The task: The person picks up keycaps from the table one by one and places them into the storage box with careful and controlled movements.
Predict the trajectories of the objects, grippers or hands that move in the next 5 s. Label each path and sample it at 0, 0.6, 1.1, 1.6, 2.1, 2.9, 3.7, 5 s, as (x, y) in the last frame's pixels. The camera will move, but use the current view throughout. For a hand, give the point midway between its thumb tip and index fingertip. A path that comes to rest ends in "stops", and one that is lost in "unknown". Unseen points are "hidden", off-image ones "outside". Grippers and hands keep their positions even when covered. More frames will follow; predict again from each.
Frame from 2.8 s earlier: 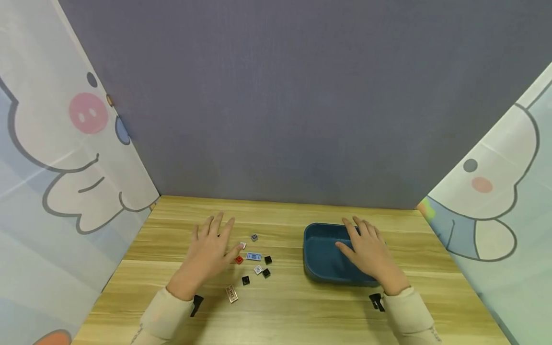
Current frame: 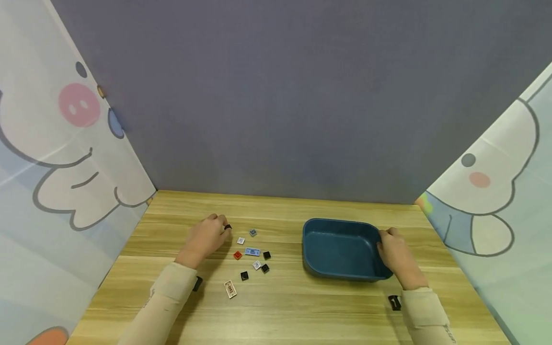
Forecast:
black square keycap: (228, 227) (258, 225) (289, 230) (310, 237) (311, 243) (313, 252) stops
left hand: (224, 233) (256, 232) (289, 235) (312, 243) (314, 244) (299, 239) (244, 235) (238, 245)

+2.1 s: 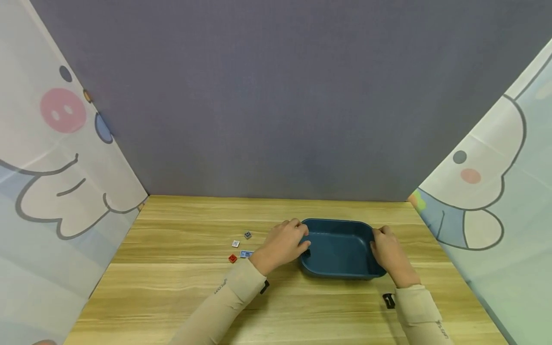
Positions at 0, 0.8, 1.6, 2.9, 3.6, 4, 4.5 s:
white square keycap: (235, 243) (235, 243) hidden (235, 243) (238, 241) (248, 237) (280, 233)
left hand: (309, 244) (293, 240) (238, 238) (232, 248) (232, 246) (245, 241) (278, 239)

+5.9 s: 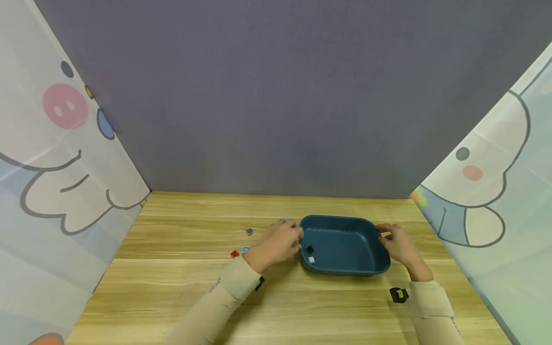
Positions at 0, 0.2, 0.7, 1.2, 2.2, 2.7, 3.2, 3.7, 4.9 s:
gray square keycap: (249, 231) (249, 231) (249, 231) (249, 231) (252, 229) (267, 226) (292, 231) (321, 244) (328, 260)
left hand: (301, 247) (288, 243) (253, 239) (243, 238) (248, 236) (262, 232) (290, 236) (320, 250) (296, 245)

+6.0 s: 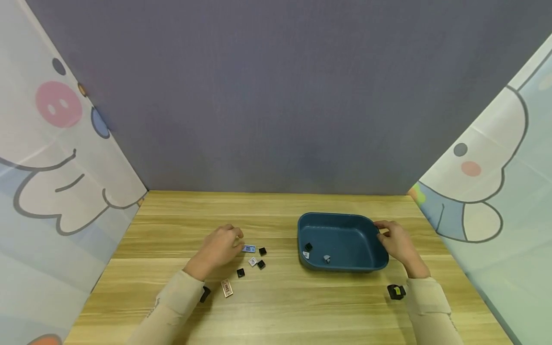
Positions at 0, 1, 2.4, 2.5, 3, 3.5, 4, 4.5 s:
long light blue keycap: (248, 248) (248, 248) (304, 239) (312, 240) (325, 251) (314, 258) stops
left hand: (240, 247) (238, 254) (298, 243) (305, 246) (321, 253) (315, 254) (292, 247) (259, 244)

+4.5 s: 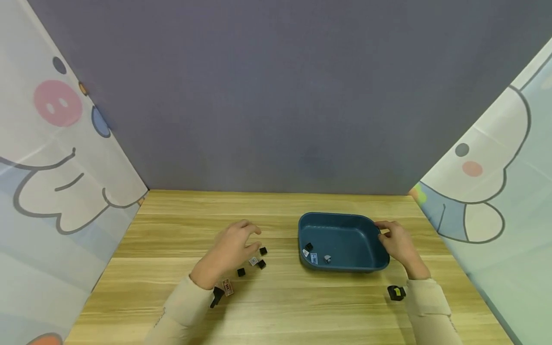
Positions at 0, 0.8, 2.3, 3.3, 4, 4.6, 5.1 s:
red square keycap: (234, 252) (234, 252) (252, 240) (323, 245) (322, 253) (322, 260) (322, 260)
left hand: (259, 243) (225, 257) (247, 248) (320, 252) (331, 257) (308, 254) (279, 246)

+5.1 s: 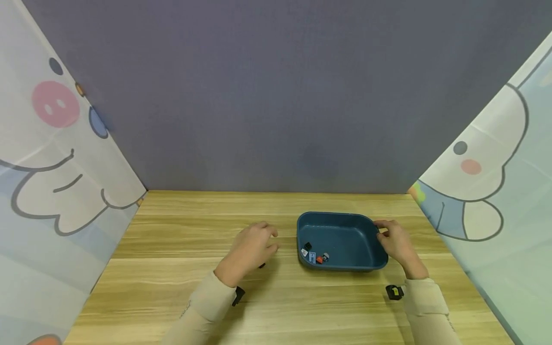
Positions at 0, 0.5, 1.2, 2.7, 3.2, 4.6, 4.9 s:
black square keycap: (262, 251) (262, 251) (262, 250) (286, 235) (314, 241) hidden (329, 255)
left hand: (277, 245) (259, 249) (258, 259) (283, 241) (314, 249) (338, 261) (329, 260)

